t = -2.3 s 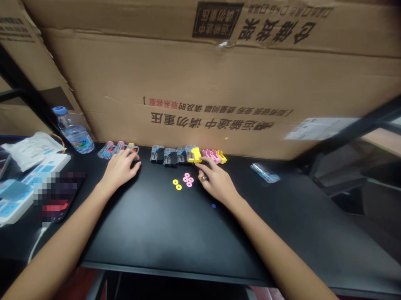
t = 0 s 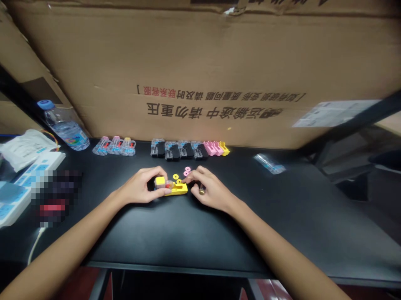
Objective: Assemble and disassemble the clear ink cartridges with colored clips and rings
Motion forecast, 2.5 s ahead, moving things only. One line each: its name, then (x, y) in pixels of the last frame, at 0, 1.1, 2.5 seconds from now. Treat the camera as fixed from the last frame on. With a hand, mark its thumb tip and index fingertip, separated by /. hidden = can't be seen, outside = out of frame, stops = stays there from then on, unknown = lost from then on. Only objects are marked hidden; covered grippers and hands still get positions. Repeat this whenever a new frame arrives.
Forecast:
purple precision screwdriver: (201, 188) (206, 175) (203, 178)
left hand: (169, 189)/(165, 182) (177, 201)/(177, 186) (176, 195)/(178, 181)
right hand: (197, 185)/(186, 184) (190, 174)/(188, 186) (185, 178)/(183, 187)

